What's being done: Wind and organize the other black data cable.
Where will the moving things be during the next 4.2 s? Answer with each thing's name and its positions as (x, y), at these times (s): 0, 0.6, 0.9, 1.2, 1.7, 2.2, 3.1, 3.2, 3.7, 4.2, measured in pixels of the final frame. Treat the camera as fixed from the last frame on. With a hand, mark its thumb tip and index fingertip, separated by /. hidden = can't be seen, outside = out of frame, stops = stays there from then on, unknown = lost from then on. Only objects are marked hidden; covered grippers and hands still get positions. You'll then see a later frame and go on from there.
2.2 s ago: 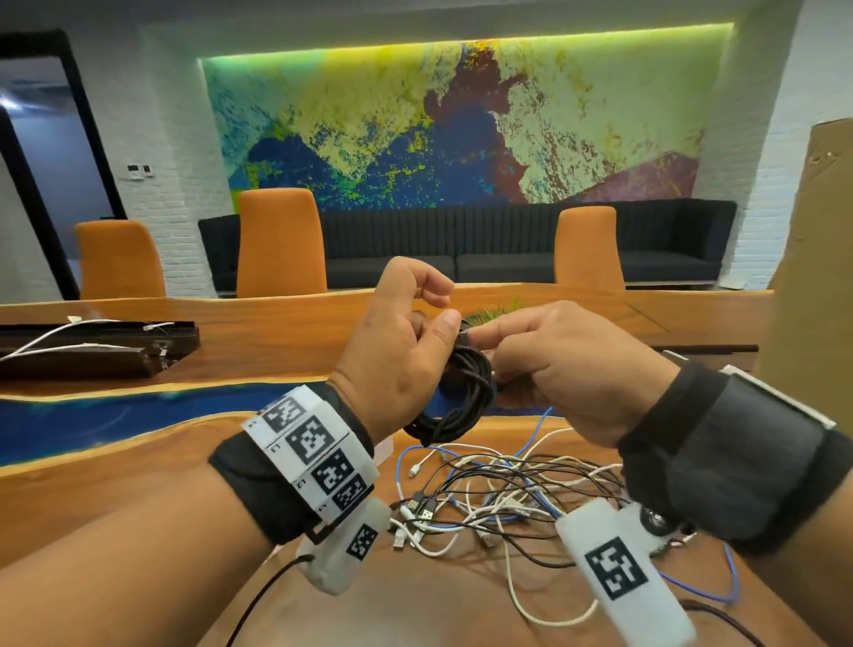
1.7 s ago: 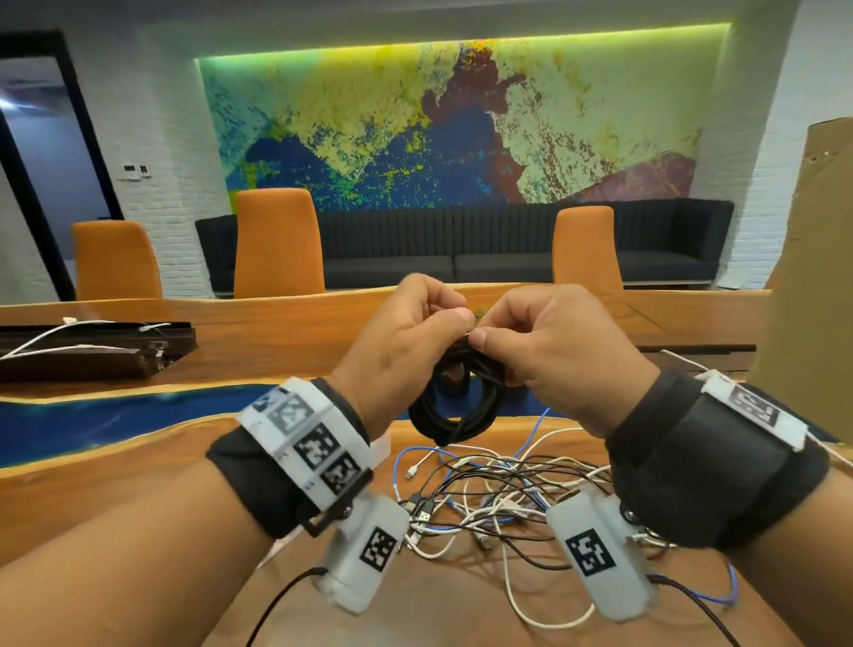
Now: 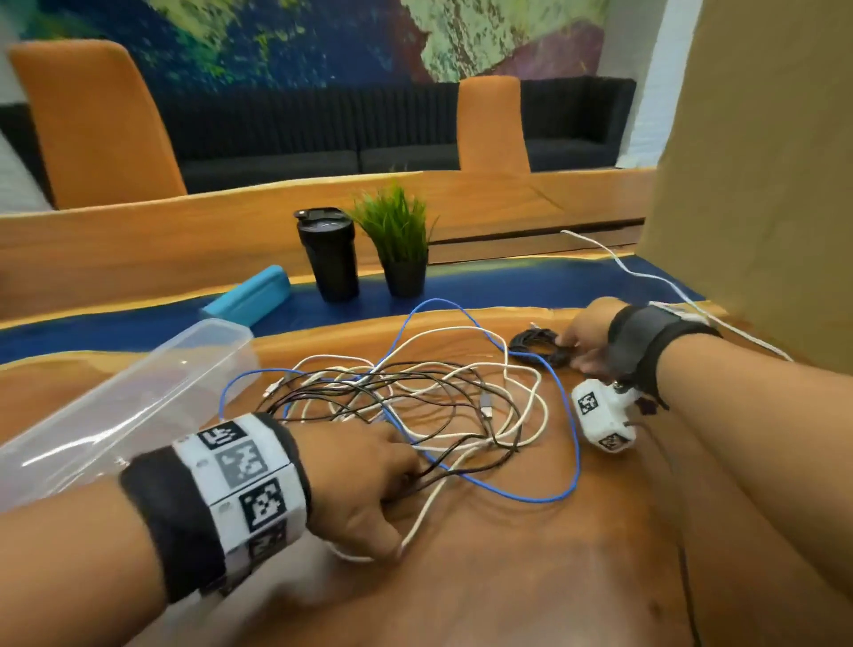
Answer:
thick black data cable: (538, 347) hidden hidden hidden (521, 359) (521, 359) (521, 359) (521, 359) hidden hidden
black USB cable: hidden hidden (341, 439) (320, 409) (254, 21) outside (434, 104) (436, 164) (231, 141) (201, 241)
left hand: (402, 553)/(421, 474) (261, 425)/(275, 423) (302, 481)/(297, 450) (273, 472)/(272, 425) (142, 169)/(161, 189) (138, 218)/(156, 236) (304, 254)/(324, 263) (207, 260)/(231, 281) (184, 166)/(217, 185) (143, 168)/(179, 168)
right hand: (560, 350)/(562, 345) (380, 371)/(372, 379) (346, 448)/(353, 443) (329, 403)/(335, 405) outside outside outside (577, 30)/(588, 18) (260, 145)/(282, 173) (283, 270)/(268, 272)

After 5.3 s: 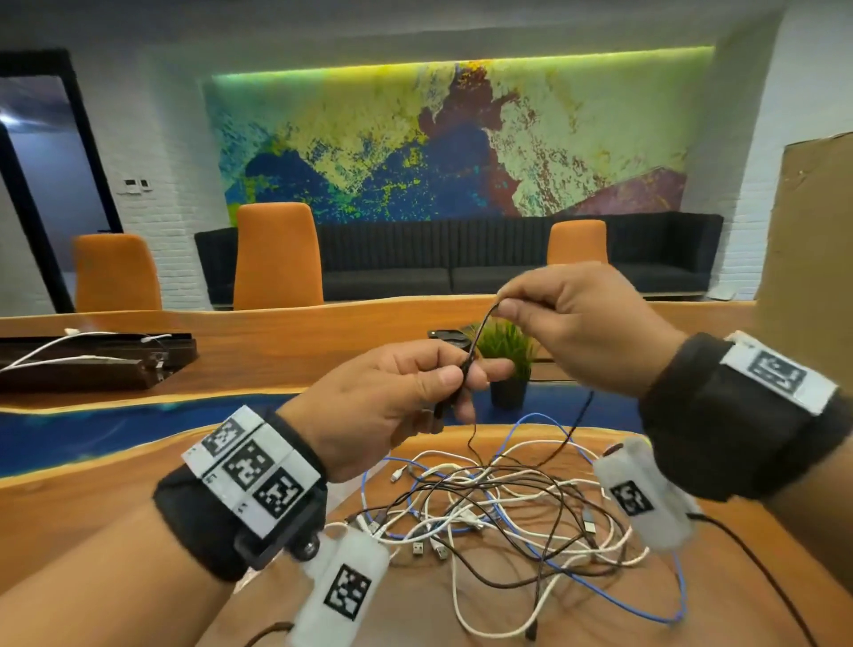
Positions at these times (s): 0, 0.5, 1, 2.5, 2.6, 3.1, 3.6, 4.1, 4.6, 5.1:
black USB cable: (473, 347) (468, 354) (463, 362) (464, 356) (464, 355) (445, 373) (470, 375) (471, 374) (439, 358) (476, 365)
left hand: (463, 375)/(476, 384) (464, 359)/(480, 372) (453, 365)/(473, 381) (449, 351)/(446, 343) (448, 352)/(446, 346) (429, 366)/(429, 363) (456, 372)/(453, 369) (459, 370)/(461, 366) (422, 351)/(421, 349) (461, 360)/(459, 358)
right hand: (498, 304)/(491, 318) (496, 325)/(492, 338) (486, 321)/(480, 334) (466, 332)/(459, 344) (468, 331)/(461, 342) (506, 384)/(495, 384) (498, 364)/(490, 355) (478, 368)/(472, 392) (527, 365)/(514, 362) (484, 366)/(477, 364)

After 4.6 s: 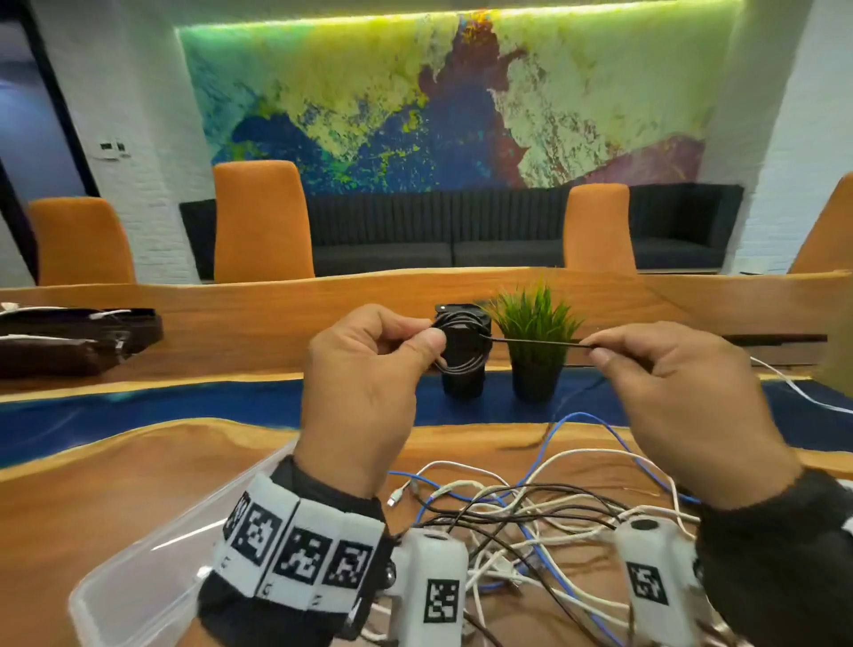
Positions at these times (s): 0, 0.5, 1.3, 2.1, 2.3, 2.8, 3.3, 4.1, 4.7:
black USB cable: (462, 341) (529, 355) (484, 331) (544, 389) (517, 382) (529, 382) (532, 383) (538, 408) (537, 416)
left hand: (437, 331)/(436, 329) (504, 346)/(502, 344) (446, 320)/(448, 316) (522, 369)/(516, 372) (500, 361)/(492, 351) (512, 363)/(498, 319) (528, 369)/(524, 337) (527, 377)/(527, 374) (536, 386)/(529, 378)
right hand: (597, 353)/(577, 349) (544, 358)/(529, 354) (519, 399)/(506, 375) (523, 385)/(536, 387) (549, 370)/(541, 337) (530, 376)/(514, 391) (527, 388)/(524, 392) (614, 316)/(607, 307) (562, 346)/(544, 365)

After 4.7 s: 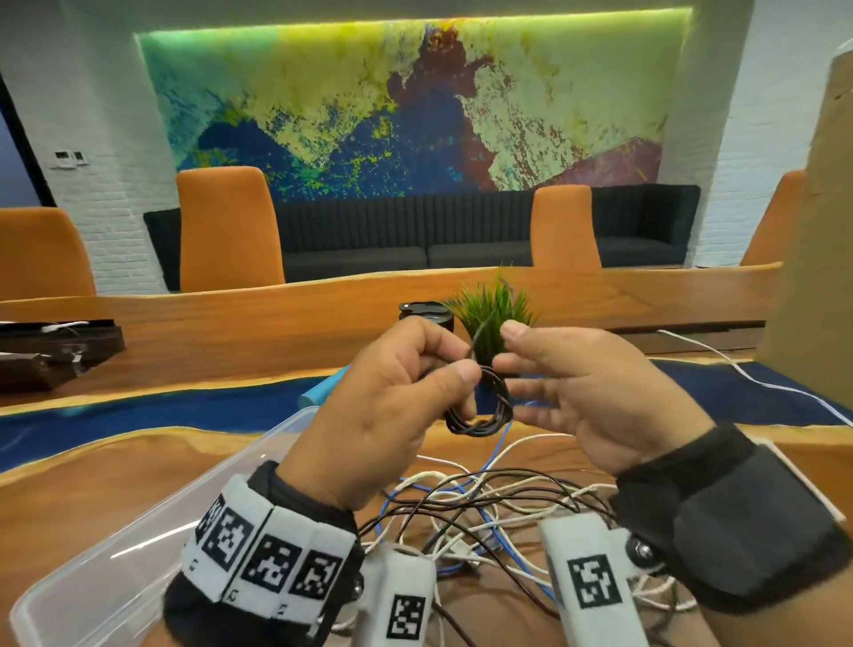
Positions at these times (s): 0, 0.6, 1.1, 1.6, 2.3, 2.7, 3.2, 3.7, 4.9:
black USB cable: (478, 399) (462, 365) (461, 361) (488, 407) (453, 377) (477, 402) (476, 389) (468, 374) (657, 342)
left hand: (472, 369)/(469, 362) (456, 369)/(467, 353) (455, 360)/(470, 366) (489, 387)/(487, 381) (447, 353)/(444, 336) (489, 391)/(478, 363) (464, 360)/(477, 355) (455, 352)/(462, 340) (480, 382)/(478, 369)
right hand: (501, 332)/(489, 351) (468, 358)/(452, 359) (464, 380)/(462, 378) (491, 340)/(491, 362) (457, 378)/(451, 371) (480, 344)/(480, 369) (476, 381)/(470, 404) (479, 369)/(467, 328) (659, 308)/(654, 311)

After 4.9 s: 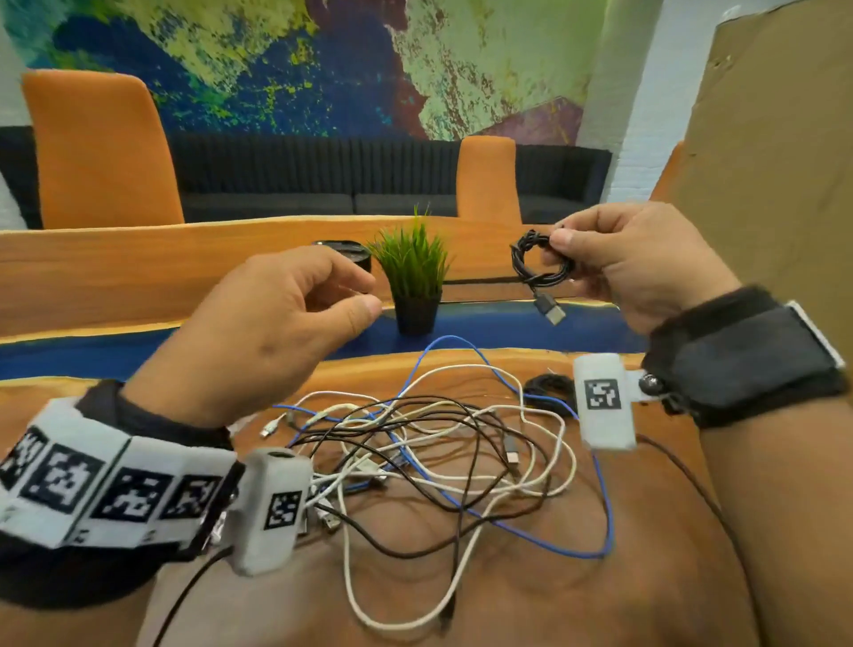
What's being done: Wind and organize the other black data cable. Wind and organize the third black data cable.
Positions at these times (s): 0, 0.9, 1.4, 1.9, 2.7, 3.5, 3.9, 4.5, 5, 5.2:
black USB cable: (541, 261) (602, 448) (602, 448) (602, 448) (602, 448) (602, 448) hidden hidden hidden hidden
short black USB cable: (460, 474) (460, 474) (453, 494) (424, 181) hidden (347, 159) (331, 267) (344, 291) (324, 265) (309, 258)
left hand: (380, 302)/(380, 291) (261, 496)/(267, 493) (366, 529)/(370, 514) (386, 308)/(344, 251) unknown
right hand: (551, 239)/(547, 242) (586, 352)/(594, 354) (471, 470)/(465, 472) outside/(417, 59) unknown

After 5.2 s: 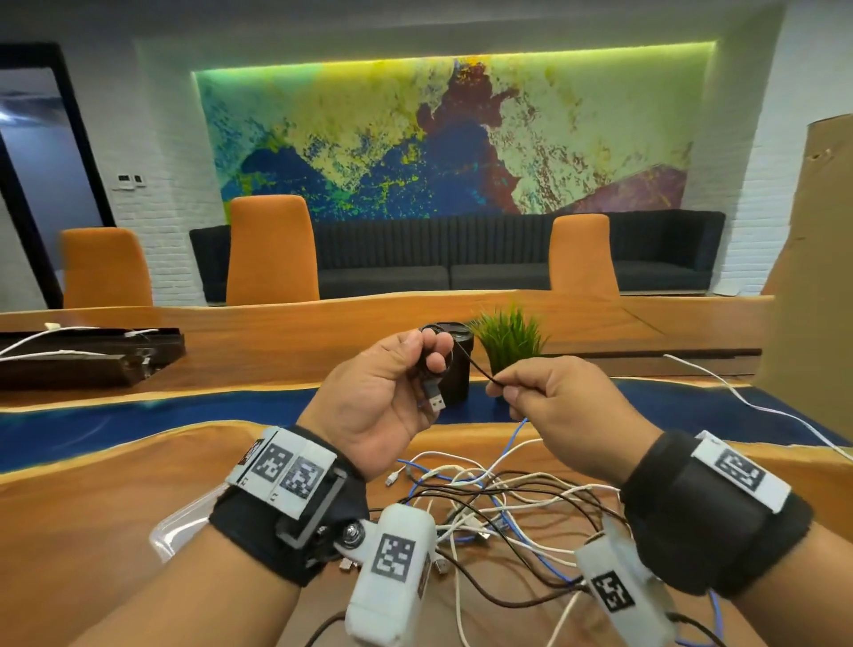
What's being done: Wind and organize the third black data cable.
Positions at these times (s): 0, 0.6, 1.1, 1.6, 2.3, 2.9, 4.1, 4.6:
short black USB cable: (445, 355) (461, 340) (479, 360) (434, 349) (474, 355) (472, 363) (463, 379) (493, 389)
left hand: (423, 335)/(435, 330) (432, 351)/(450, 358) (470, 353)/(477, 362) (411, 339)/(428, 349) (448, 350)/(466, 359) (450, 353)/(463, 358) (451, 362)/(462, 374) (486, 381)/(490, 391)
right hand: (506, 385)/(481, 390) (523, 353)/(511, 349) (491, 363)/(471, 374) (538, 364)/(527, 368) (511, 361)/(503, 350) (485, 371)/(479, 362) (480, 382)/(471, 375) (509, 367)/(515, 385)

